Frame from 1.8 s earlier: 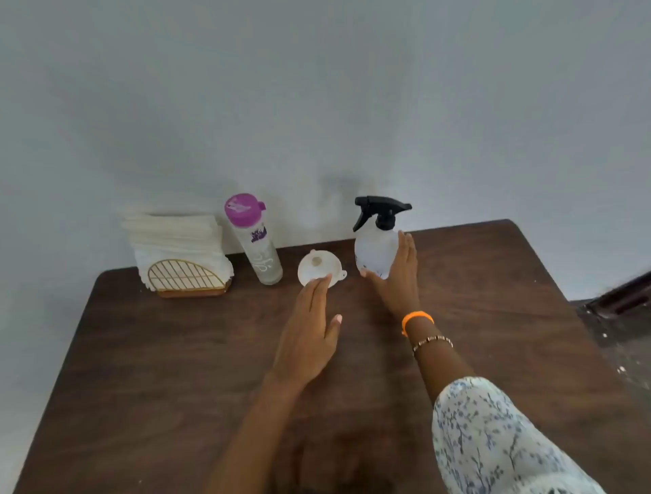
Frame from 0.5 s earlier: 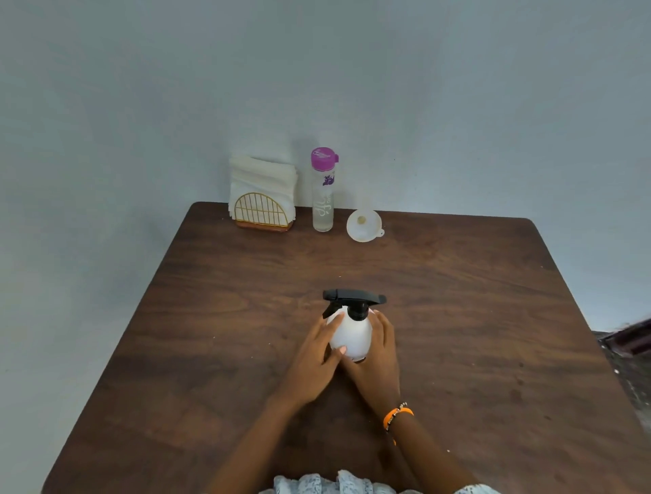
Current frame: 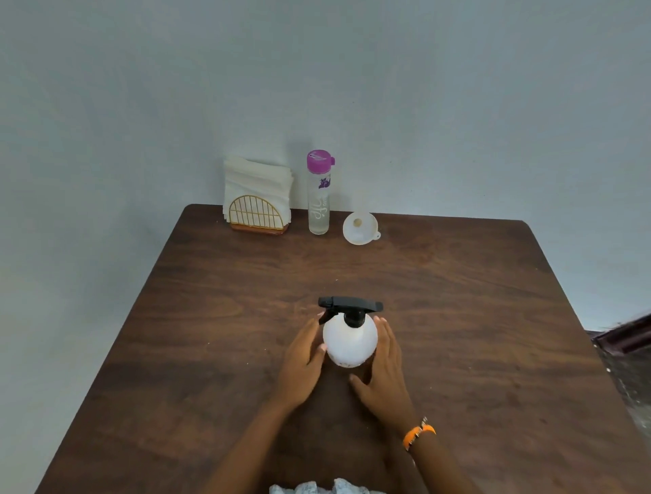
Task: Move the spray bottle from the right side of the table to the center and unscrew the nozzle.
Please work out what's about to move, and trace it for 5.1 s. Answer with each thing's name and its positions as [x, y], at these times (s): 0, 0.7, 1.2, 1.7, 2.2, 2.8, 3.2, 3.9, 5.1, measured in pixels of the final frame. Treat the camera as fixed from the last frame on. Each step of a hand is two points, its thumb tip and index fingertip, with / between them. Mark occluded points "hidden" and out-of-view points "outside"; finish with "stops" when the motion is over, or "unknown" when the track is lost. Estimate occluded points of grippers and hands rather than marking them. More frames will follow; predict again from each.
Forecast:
black spray nozzle with tube: [351, 308] [351, 308] [350, 313] [354, 309] [360, 319] [365, 317] [365, 317] [375, 303] [465, 189]
left hand: [325, 343]/[324, 312] [326, 261]/[337, 252] [352, 339]/[348, 299] [358, 333]/[347, 311] [354, 336]/[349, 318] [360, 336]/[356, 313] [355, 333]/[353, 313] [358, 331]/[351, 311] [357, 337]/[351, 312]
right hand: [350, 371]/[371, 318] [374, 244]/[365, 236] [363, 331]/[357, 304] [345, 320]/[350, 300] [357, 327]/[343, 303] [364, 329]/[358, 295] [341, 326]/[376, 299] [351, 331]/[373, 280] [434, 208]/[430, 204]

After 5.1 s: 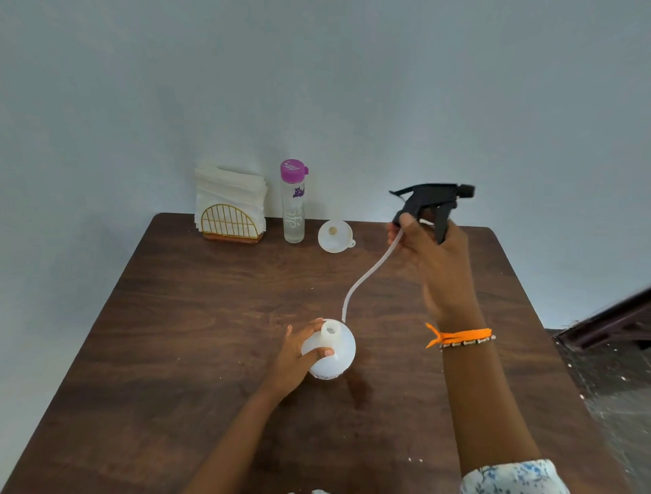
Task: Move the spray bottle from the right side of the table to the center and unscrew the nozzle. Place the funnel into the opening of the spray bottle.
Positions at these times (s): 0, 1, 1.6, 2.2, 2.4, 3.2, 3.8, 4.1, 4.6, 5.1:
white spray bottle body: [330, 351] [330, 350] [329, 349] [329, 339] [329, 334] [332, 351] [330, 356] stops
black spray nozzle with tube: [431, 200] [381, 308] [366, 313] [373, 312] stops
white funnel: [335, 236] [335, 236] [335, 236] [331, 235] [332, 242] [361, 292] [340, 304] [331, 312] stops
left hand: [333, 345]/[326, 321] [331, 347]/[326, 320] [329, 348]/[326, 321] [317, 335]/[331, 309] [318, 326]/[331, 304] [339, 331]/[334, 319] [343, 329]/[333, 313] [335, 330]/[329, 315] [334, 326]/[326, 314] [327, 335]/[322, 309]
right hand: [402, 218]/[399, 214] [364, 311]/[376, 319] [362, 296]/[369, 293] [345, 249]/[340, 235] [345, 245]/[344, 235] [380, 296]/[364, 278] [366, 300]/[352, 284] [354, 303]/[345, 286] [348, 304]/[340, 291] [367, 269]/[355, 268]

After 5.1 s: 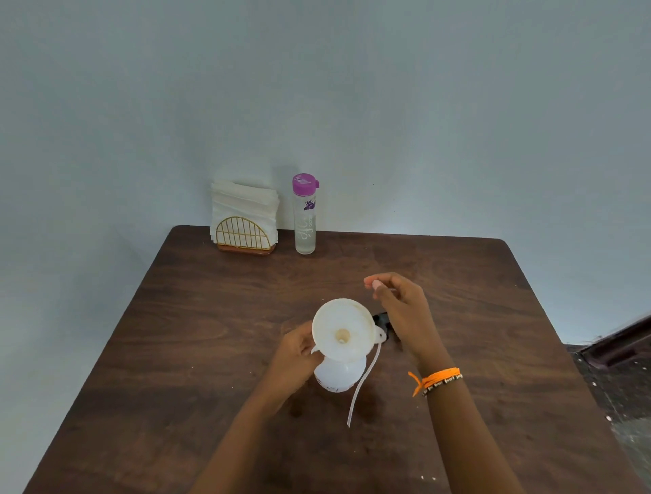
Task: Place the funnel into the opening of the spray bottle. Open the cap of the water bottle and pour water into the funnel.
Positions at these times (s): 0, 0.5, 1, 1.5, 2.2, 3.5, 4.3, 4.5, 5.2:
white spray bottle body: [340, 371] [332, 353] stops
clear water bottle: [305, 224] [305, 224] [305, 225] [322, 179] [376, 142] [368, 140] [369, 141] [367, 140] [362, 138]
purple bottle cap: [304, 184] [304, 184] [305, 187] [327, 109] outside outside outside outside outside
left hand: [337, 346]/[332, 320] [302, 309]/[311, 296] [294, 275]/[303, 264] [331, 225]/[300, 188] [400, 196]/[359, 160] [395, 201]/[349, 166] [396, 203]/[349, 165] [392, 201]/[345, 163] [385, 199]/[342, 162]
right hand: [376, 280]/[364, 279] [318, 236]/[315, 229] [294, 215]/[305, 198] [309, 155]/[321, 136] outside outside outside outside outside

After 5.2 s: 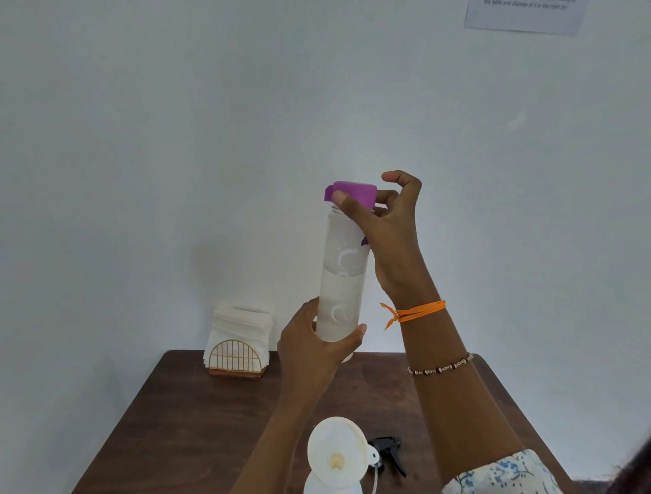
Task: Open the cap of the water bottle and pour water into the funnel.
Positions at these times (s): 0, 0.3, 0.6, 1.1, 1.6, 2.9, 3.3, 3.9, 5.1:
clear water bottle: [344, 278] [342, 278] [341, 277] [345, 278] [349, 280] [348, 282] [349, 282] [346, 280] [342, 293]
purple bottle cap: [353, 195] [352, 194] [352, 193] [359, 196] [366, 199] [358, 200] [360, 197] [360, 190] [386, 251]
left hand: [364, 322]/[331, 295] [364, 323]/[330, 297] [362, 322]/[328, 296] [365, 326]/[332, 297] [370, 328]/[336, 300] [368, 327]/[337, 299] [370, 326]/[337, 298] [369, 324]/[334, 296] [363, 343]/[330, 317]
right hand: [338, 194]/[380, 172] [350, 181]/[382, 164] [364, 192]/[382, 168] [352, 188]/[389, 167] [338, 190]/[381, 167] [356, 182]/[375, 167] [363, 184]/[351, 177] [348, 189]/[357, 160] [395, 247]/[386, 245]

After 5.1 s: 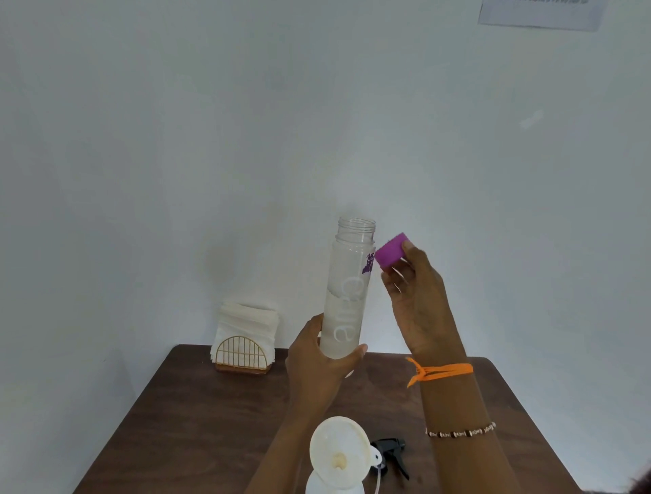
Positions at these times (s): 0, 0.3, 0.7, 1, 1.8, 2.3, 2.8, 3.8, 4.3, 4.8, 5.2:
clear water bottle: [348, 292] [349, 289] [351, 293] [347, 295] [350, 298] [361, 287] [372, 286] [406, 417] [406, 476] [402, 470] [406, 462]
purple bottle cap: [392, 251] [399, 306] [401, 393] [398, 475] outside stops
left hand: [367, 343]/[335, 316] [366, 340]/[335, 314] [370, 348]/[340, 324] [369, 351]/[338, 327] [372, 355]/[343, 330] [380, 345]/[346, 315] [393, 351]/[355, 307] outside/[328, 412] [362, 491]/[323, 415] stops
right hand: [403, 247]/[393, 244] [398, 304]/[406, 294] [390, 396]/[403, 381] [390, 493]/[404, 462] [386, 409]/[399, 405] [341, 284]/[368, 254] [352, 273]/[383, 247] [382, 410]/[396, 373] [373, 473]/[392, 424] [379, 493]/[391, 431] [381, 483]/[387, 423]

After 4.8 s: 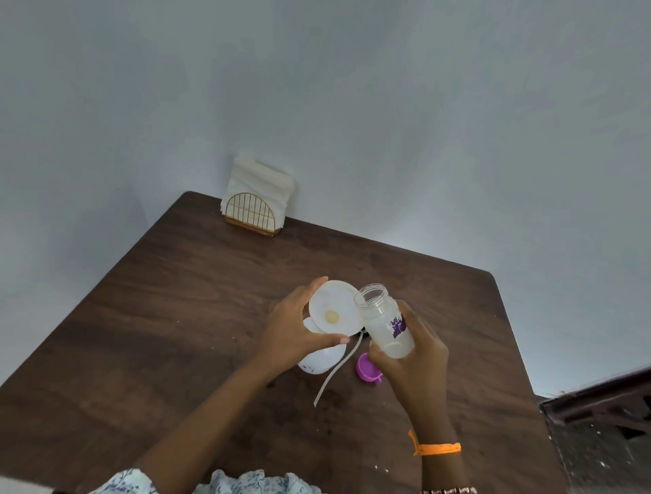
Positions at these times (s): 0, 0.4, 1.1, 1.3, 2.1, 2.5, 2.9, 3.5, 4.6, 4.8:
clear water bottle: [391, 334] [396, 330] [397, 320] [396, 319] [398, 313] stops
right hand: [364, 346]/[389, 303] [367, 340]/[387, 296] [369, 335]/[384, 289] [369, 333]/[382, 288] [370, 328]/[379, 282] [371, 327]/[377, 282] [369, 325]/[375, 280] stops

